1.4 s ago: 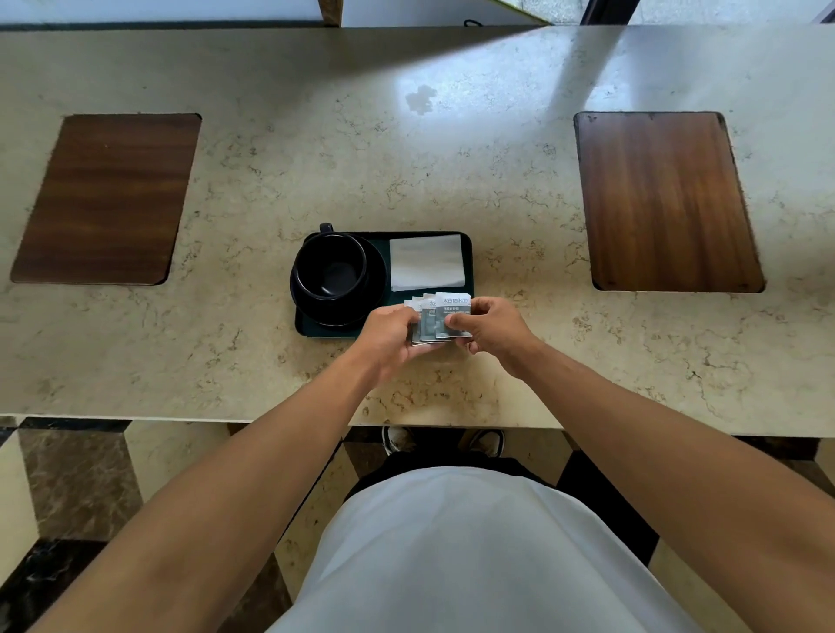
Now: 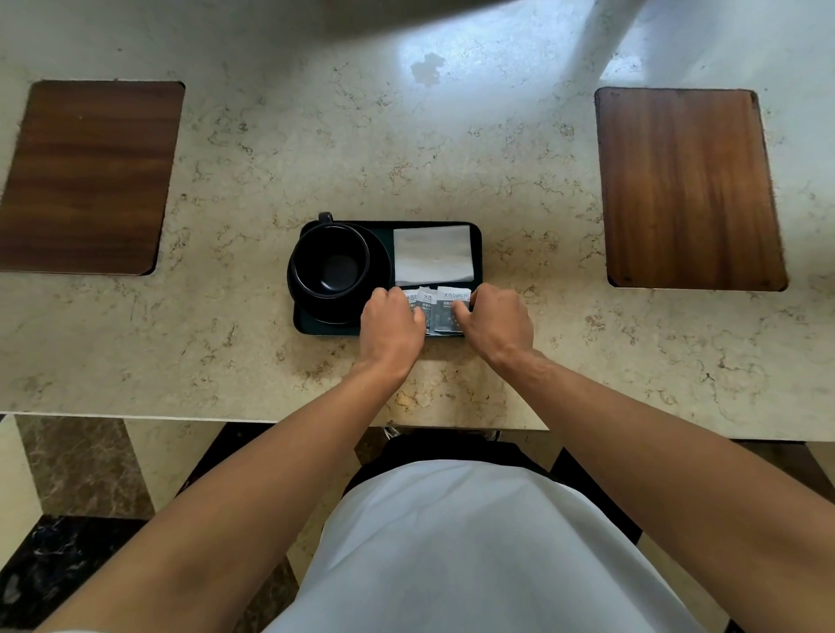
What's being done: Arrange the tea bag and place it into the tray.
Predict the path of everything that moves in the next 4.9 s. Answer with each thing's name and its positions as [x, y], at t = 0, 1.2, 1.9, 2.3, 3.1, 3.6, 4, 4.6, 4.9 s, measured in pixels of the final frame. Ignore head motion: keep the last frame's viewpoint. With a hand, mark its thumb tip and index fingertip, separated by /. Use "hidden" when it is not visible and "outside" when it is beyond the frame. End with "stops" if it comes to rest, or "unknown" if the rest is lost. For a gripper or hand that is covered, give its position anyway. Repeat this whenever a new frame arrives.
left hand: [416, 303]/[402, 300] [416, 297]/[405, 284] [426, 304]/[407, 247] [344, 310]/[294, 256] [271, 289]/[266, 263] [295, 279]/[293, 272] [294, 275]/[293, 270] stops
right hand: [457, 299]/[474, 311] [469, 287]/[477, 275] [464, 305]/[488, 236] [418, 306]/[430, 240] [390, 273]/[397, 254] [389, 267]/[393, 253] [388, 265]/[392, 249] [392, 281]/[394, 263] [390, 283]/[393, 267]

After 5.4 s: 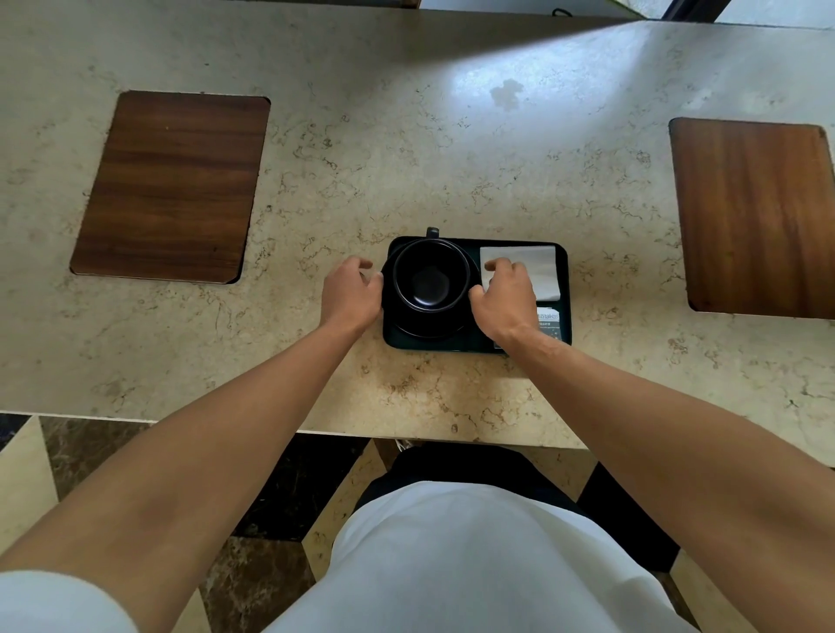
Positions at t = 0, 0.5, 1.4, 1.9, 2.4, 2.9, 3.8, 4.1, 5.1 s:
left hand: [374, 274]/[372, 265] [392, 297]/[404, 258] [376, 297]/[376, 275] [373, 294]/[379, 273] [384, 308]/[401, 273] [371, 294]/[378, 248] [500, 277]/[509, 263] [497, 281]/[502, 270] [509, 285]/[505, 264]
right hand: [480, 283]/[486, 267] [476, 294]/[460, 267] [483, 290]/[484, 267] [480, 295]/[486, 273] [481, 286]/[469, 261] [494, 283]/[489, 258] [570, 283]/[558, 266] [561, 276]/[555, 249] [554, 281]/[555, 248]

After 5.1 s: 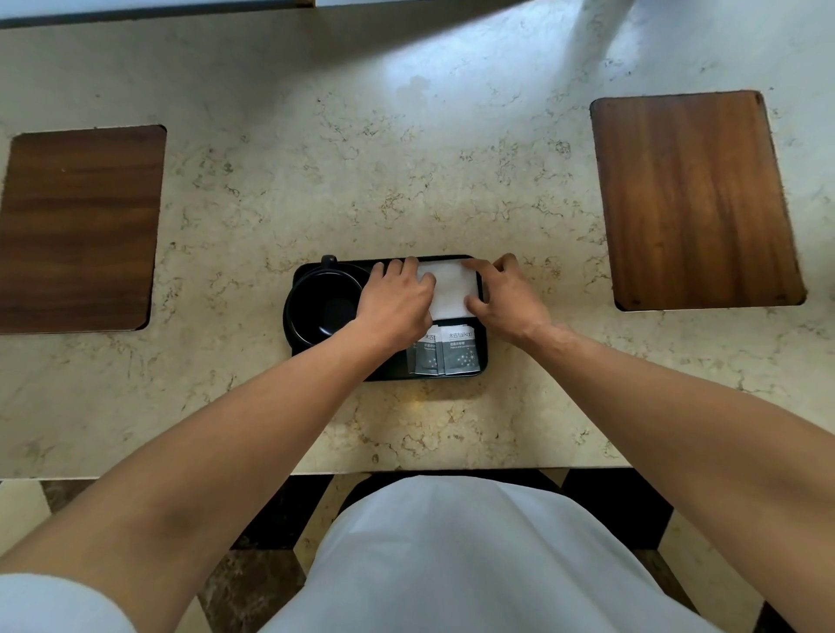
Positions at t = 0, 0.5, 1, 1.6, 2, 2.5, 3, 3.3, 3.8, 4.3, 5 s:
left hand: [419, 305]/[416, 282] [418, 302]/[413, 286] [413, 305]/[413, 284] [402, 297]/[401, 295] [401, 316]/[402, 316] [407, 316]/[407, 308] [416, 366]/[427, 346] [417, 387]/[419, 359] [409, 392]/[414, 358] [420, 393]/[428, 354] [425, 392]/[434, 350]
right hand: [469, 295]/[469, 259] [464, 302]/[470, 258] [459, 304]/[470, 258] [474, 289]/[472, 266] [473, 303]/[471, 285] [475, 302]/[474, 283] [453, 343]/[452, 329] [448, 361]/[446, 339] [448, 367]/[440, 339] [460, 364]/[455, 343] [469, 362]/[469, 339]

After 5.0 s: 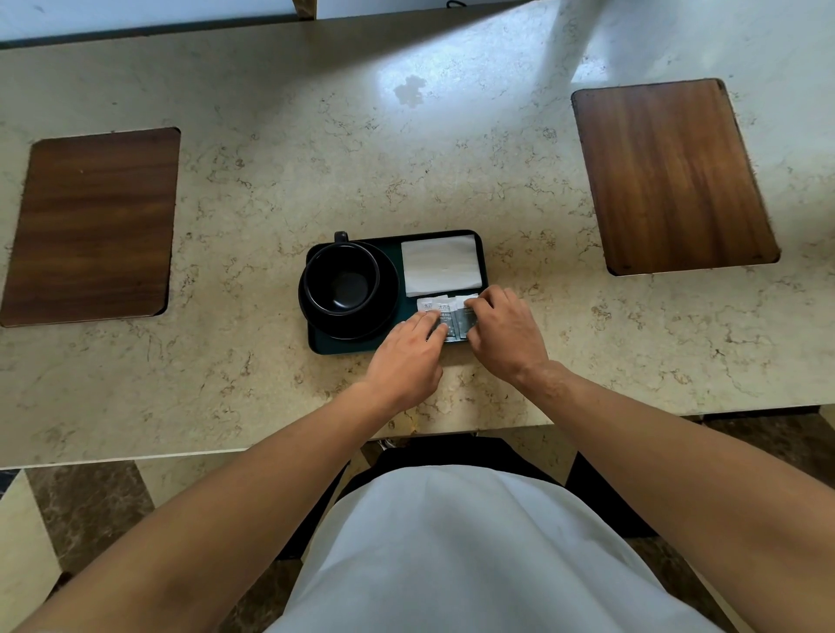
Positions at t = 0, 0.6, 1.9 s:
right hand: [477, 325]/[474, 306] [470, 323]/[475, 305] [457, 324]/[474, 294]

